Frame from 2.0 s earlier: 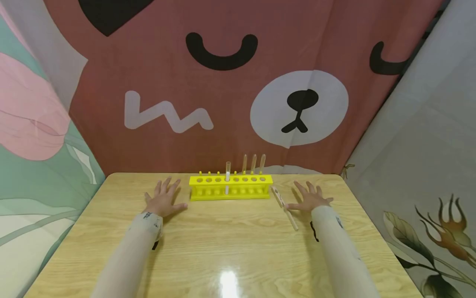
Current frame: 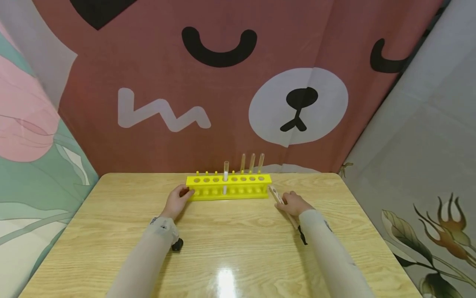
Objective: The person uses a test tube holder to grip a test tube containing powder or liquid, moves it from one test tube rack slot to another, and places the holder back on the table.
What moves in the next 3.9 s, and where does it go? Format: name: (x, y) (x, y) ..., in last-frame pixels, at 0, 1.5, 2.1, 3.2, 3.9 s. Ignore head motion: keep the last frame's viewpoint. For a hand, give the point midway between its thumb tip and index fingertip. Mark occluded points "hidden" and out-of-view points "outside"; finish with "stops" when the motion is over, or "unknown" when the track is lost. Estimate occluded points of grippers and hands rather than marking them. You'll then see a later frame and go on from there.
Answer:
wooden test tube holder: (280, 200) (279, 199) (285, 191) (286, 175) (272, 171)
right hand: (282, 206) (284, 206) (289, 197) (288, 185) (274, 179)

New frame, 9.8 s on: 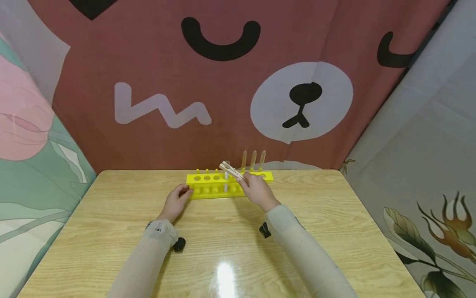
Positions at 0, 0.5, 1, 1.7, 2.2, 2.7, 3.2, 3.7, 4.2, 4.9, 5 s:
wooden test tube holder: (237, 173) (237, 172) (237, 169) (238, 163) (240, 159) (234, 159) (232, 164) (229, 167) (228, 171) stops
test tube with white powder: (226, 175) (226, 174) (227, 172) (228, 165) (229, 162) (222, 162) (220, 165) (219, 170) (218, 174) stops
right hand: (242, 183) (242, 183) (241, 179) (244, 173) (245, 169) (239, 170) (237, 174) (234, 177) (233, 180) (233, 184) (233, 184)

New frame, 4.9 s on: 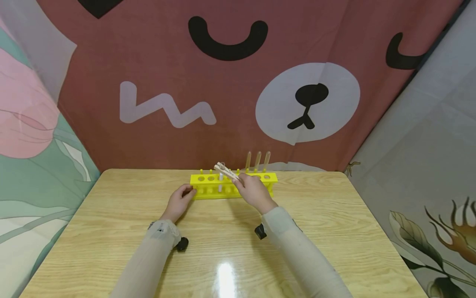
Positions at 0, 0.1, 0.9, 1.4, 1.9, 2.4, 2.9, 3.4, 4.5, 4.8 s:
wooden test tube holder: (231, 174) (231, 174) (230, 174) (229, 174) (229, 173) (229, 171) (231, 168) (239, 169) (263, 172) (268, 176)
right hand: (237, 184) (237, 185) (235, 185) (234, 185) (234, 184) (234, 182) (234, 179) (242, 181) (265, 183) (271, 186)

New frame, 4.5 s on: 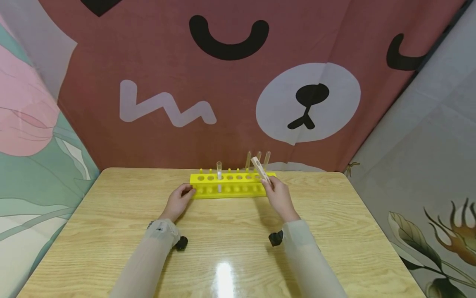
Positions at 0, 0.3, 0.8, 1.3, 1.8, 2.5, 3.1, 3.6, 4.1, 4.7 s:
wooden test tube holder: (263, 171) (268, 175) (280, 181) (288, 185) (290, 189) (287, 196) (284, 197) stops
right hand: (265, 183) (271, 186) (281, 190) (288, 191) (291, 194) (289, 200) stops

